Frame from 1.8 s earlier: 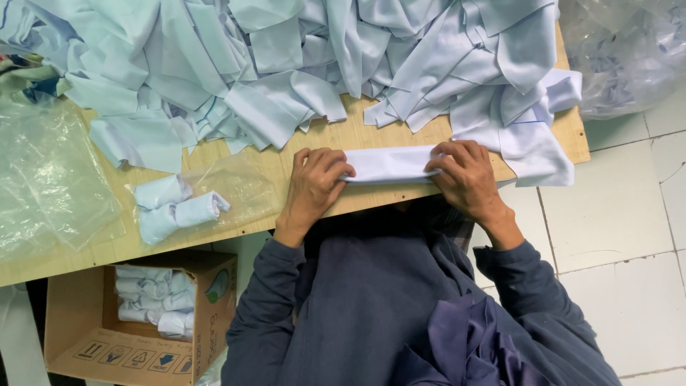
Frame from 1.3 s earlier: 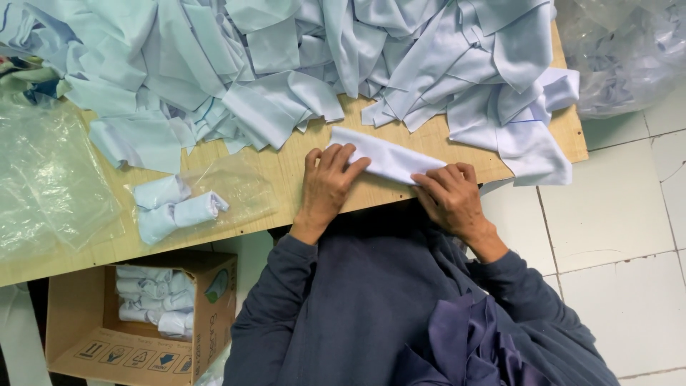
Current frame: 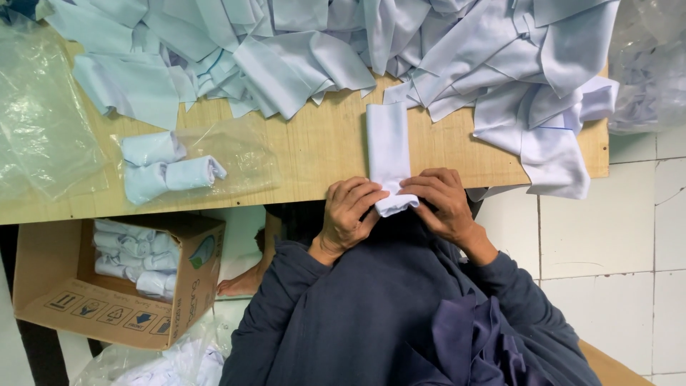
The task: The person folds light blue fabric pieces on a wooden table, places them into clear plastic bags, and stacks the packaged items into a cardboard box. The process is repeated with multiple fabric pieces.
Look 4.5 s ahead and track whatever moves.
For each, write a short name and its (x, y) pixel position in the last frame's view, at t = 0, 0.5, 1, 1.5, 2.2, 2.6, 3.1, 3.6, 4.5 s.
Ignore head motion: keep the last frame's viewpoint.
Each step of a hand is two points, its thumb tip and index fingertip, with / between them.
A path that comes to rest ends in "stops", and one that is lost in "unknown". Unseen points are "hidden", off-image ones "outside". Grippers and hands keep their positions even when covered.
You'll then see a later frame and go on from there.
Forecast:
light blue fabric piece: (390, 159) (390, 148) (392, 145) (393, 147) (386, 139) (387, 140) (387, 142) (359, 168) (317, 206)
left hand: (383, 204)/(387, 192) (378, 177)/(375, 162) (372, 176)/(381, 163) (386, 191)/(384, 169) (379, 152)/(376, 141) (377, 143)/(374, 139) (357, 166)/(352, 147) (361, 182)/(354, 155) (332, 216)/(325, 192)
right hand: (408, 202)/(402, 192) (407, 172)/(412, 158) (396, 185)/(404, 157) (401, 186)/(403, 163) (403, 152)/(402, 143) (399, 146)/(400, 139) (387, 165)/(396, 140) (368, 180)/(367, 160) (331, 219)/(313, 186)

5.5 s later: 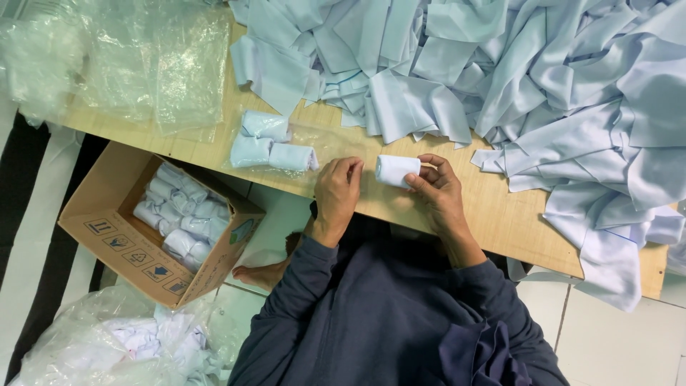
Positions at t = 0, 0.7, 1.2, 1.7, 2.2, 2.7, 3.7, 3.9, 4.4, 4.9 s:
light blue fabric piece: (398, 170) (409, 171) (406, 162) (395, 156) (386, 154) (375, 159) (382, 173) (382, 178) (369, 184) (340, 181)
clear plastic bag of fabric rolls: (289, 149) (350, 167) (354, 169) (354, 166) (355, 164) (350, 164) (359, 173) (358, 174) (343, 176) (320, 174)
left hand: (361, 162)/(358, 164) (432, 200)/(432, 195) (373, 170)/(363, 148) (378, 176)/(369, 147) (380, 177)/(376, 148) (381, 178)/(391, 153) (412, 227)/(416, 209) (389, 223)/(397, 214) (349, 216)/(337, 196) (306, 222)/(302, 207)
right hand: (408, 176)/(420, 159) (420, 178)/(435, 176) (414, 170)/(428, 174) (406, 160)/(417, 161) (401, 161)/(406, 156) (405, 177)/(390, 180) (437, 206)/(435, 179) (453, 219)/(444, 220) (362, 222)/(361, 197) (357, 197)/(356, 190)

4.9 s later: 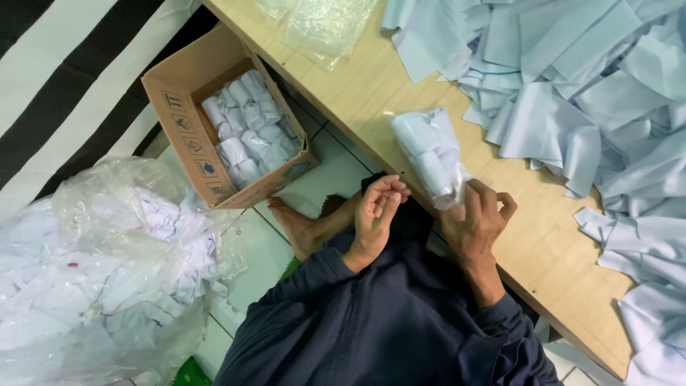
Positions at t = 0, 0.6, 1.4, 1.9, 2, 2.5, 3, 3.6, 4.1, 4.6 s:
light blue fabric piece: (448, 172) (313, 147) (286, 138) (319, 148) (321, 149) hidden hidden hidden hidden hidden
clear plastic bag of fabric rolls: (431, 155) (295, 139) (270, 137) (308, 140) (310, 141) (308, 129) hidden hidden hidden hidden
empty clear plastic bag: (334, 19) (334, 19) (334, 19) (334, 19) (334, 19) (334, 19) (344, 9) (386, 98) (415, 117) (428, 101)
left hand: (396, 194)/(397, 178) (302, 172)/(285, 159) (279, 149)/(262, 151) (325, 157)/(308, 151) (327, 159)/(311, 153) (287, 88)/(285, 76) (344, 60)/(348, 53) (418, 134)/(425, 109) (467, 141)/(473, 112) (558, 139)/(569, 115)
right hand: (455, 195)/(460, 187) (318, 159)/(319, 164) (312, 157)/(325, 164) (334, 162)/(322, 163) (334, 163)/(324, 164) (329, 98)/(313, 86) (383, 67)/(375, 41) (449, 112)/(447, 94) (526, 184)/(533, 164) (641, 201)/(685, 198)

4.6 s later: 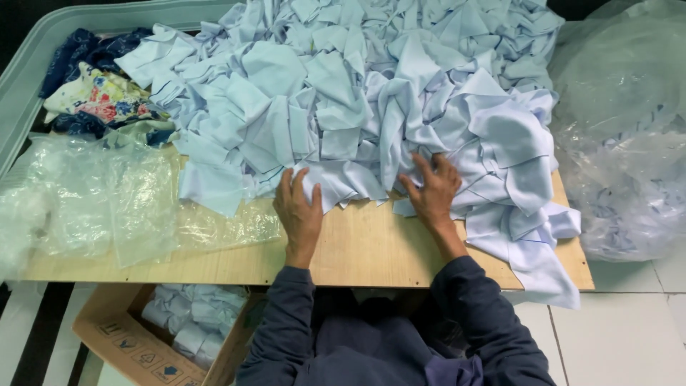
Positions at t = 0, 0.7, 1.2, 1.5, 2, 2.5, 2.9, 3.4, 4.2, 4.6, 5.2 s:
wide light blue fabric piece: (405, 134) (392, 239) (348, 233) (349, 249) (391, 252) (394, 251) (385, 255) (391, 247) (393, 248) (387, 242) (387, 242)
left hand: (314, 186)/(305, 171) (381, 255)/(391, 243) (329, 238)/(321, 221) (303, 254)/(311, 234) (327, 235)/(328, 224) (326, 250)/(323, 226) (311, 247)/(308, 223) (316, 239)/(311, 214) (336, 224)/(333, 208) (384, 216)/(388, 207) (373, 212)/(380, 207)
right hand: (399, 175)/(414, 157) (395, 196)/(375, 184) (381, 211)/(376, 202) (399, 227)/(398, 225) (450, 227)/(452, 240) (443, 236)/(450, 204) (441, 246)/(441, 239) (451, 199)/(455, 193) (448, 225)/(448, 220) (418, 150)/(416, 148) (418, 102)/(415, 100)

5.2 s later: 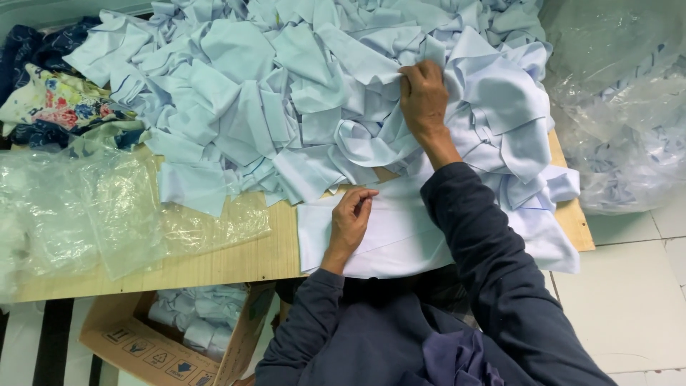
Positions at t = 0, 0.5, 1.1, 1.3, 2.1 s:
narrow light blue fabric strip: (367, 59) (357, 63) (417, 106) (448, 136) (401, 248)
left hand: (369, 199)/(375, 193) (366, 199)/(374, 193) (367, 199)/(375, 192) (367, 198)/(375, 191) (344, 229)/(355, 213)
right hand: (406, 74)/(403, 71) (344, 107)/(344, 76) (451, 96)/(450, 86) (468, 132)/(470, 112) (458, 250)/(447, 228)

